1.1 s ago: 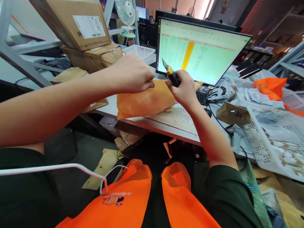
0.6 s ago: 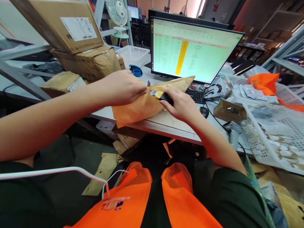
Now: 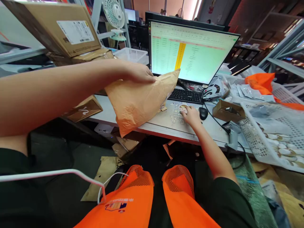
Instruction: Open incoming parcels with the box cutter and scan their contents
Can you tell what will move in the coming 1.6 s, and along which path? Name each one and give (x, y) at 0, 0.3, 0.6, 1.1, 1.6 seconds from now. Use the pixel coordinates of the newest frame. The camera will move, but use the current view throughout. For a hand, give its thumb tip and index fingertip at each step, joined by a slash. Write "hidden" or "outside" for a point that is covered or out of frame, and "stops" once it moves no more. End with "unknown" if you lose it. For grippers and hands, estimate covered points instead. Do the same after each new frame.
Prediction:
black and yellow box cutter: (184, 111) (195, 118) stops
yellow padded mailer: (140, 101) (143, 111) (141, 111) (154, 112) (145, 114)
left hand: (156, 79)/(149, 84) (158, 93)/(147, 97) (158, 93)/(147, 98) (149, 87)/(140, 92) (150, 103)/(150, 105)
right hand: (182, 111)/(183, 109) (157, 103)/(157, 92) (153, 100)/(159, 102) (165, 128)/(173, 130) (156, 121)/(158, 124)

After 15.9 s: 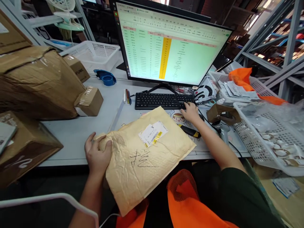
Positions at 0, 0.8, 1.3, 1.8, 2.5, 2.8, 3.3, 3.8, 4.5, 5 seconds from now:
black and yellow box cutter: (190, 131) (194, 129) (222, 140) (215, 165) (280, 127) (192, 131) hidden hidden (197, 137) (197, 137)
yellow Sbeauty padded mailer: (145, 155) (147, 123) (155, 136) (161, 158) (142, 152) (144, 157) (150, 168) (159, 175) (136, 168) (151, 223)
left hand: (110, 139)/(107, 136) (98, 100)/(89, 101) (130, 105)/(124, 108) (166, 135)/(148, 134) (153, 127)/(143, 123) unknown
right hand: (182, 110)/(184, 105) (195, 136)/(194, 128) (218, 149)/(217, 134) (218, 172)/(216, 157) (271, 130)/(274, 123) (194, 132)/(194, 126) (188, 140)/(189, 140) (205, 161)/(205, 161) (176, 136)/(190, 113) (210, 172)/(186, 156)

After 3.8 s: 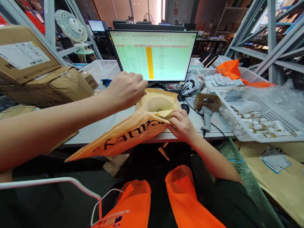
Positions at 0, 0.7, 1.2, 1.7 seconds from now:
yellow Sbeauty padded mailer: (131, 130) (121, 133) (120, 148) (143, 150)
left hand: (148, 94)/(143, 95) (165, 111)/(162, 104) (118, 119)/(116, 120) (112, 110)/(110, 110)
right hand: (166, 124)/(168, 126) (153, 115)/(164, 98) (169, 130)/(162, 130) (166, 143)/(176, 149)

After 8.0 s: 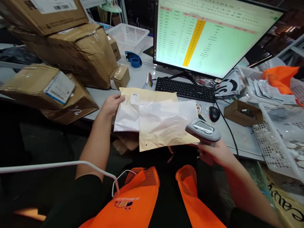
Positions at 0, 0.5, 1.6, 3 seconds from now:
gray barcode scanner: (203, 133) (204, 118) (242, 134) (242, 134)
clear-front yellow product pouch: (166, 125) (164, 129) (144, 117) hidden
clear-front yellow product pouch: (129, 111) (126, 113) (171, 121) hidden
left hand: (128, 94)/(127, 98) (122, 102)/(116, 95) (138, 102)/(132, 100) outside
right hand: (196, 146)/(197, 142) (195, 128)/(197, 125) (194, 99)/(196, 97) (205, 96)/(205, 90)

